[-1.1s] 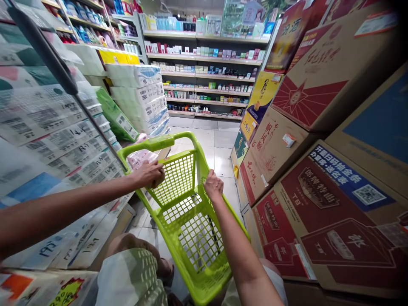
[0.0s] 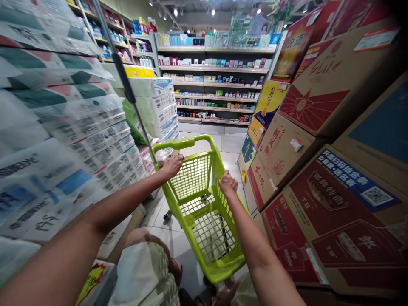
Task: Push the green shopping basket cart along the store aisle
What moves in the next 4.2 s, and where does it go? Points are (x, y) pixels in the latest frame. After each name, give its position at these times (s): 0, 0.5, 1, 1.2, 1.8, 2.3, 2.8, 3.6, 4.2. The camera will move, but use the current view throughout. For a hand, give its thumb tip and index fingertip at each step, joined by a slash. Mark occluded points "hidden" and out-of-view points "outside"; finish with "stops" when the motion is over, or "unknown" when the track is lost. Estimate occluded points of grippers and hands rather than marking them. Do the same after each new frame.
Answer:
green shopping basket cart: (201, 208) (201, 212) (204, 203) (206, 201) (198, 191) (191, 193) (193, 192) (187, 201) (190, 202)
small pinkish-purple cloth: (175, 156) (173, 199) (173, 184) (187, 205) (176, 244) (168, 198) (178, 204) (153, 201) (171, 207)
left hand: (178, 164)/(182, 163) (173, 205)/(176, 191) (177, 187)/(181, 180) (187, 206)/(192, 199) (181, 223)/(185, 224) (180, 198)/(169, 191) (181, 205)/(178, 200) (162, 208)/(161, 203) (178, 213)/(176, 207)
right hand: (226, 180)/(225, 175) (218, 186)/(221, 178) (192, 237)/(197, 242) (198, 235)/(203, 239) (211, 219)/(214, 222) (207, 223)/(210, 225) (206, 225)/(210, 227) (222, 226)/(225, 227) (229, 227)/(227, 231)

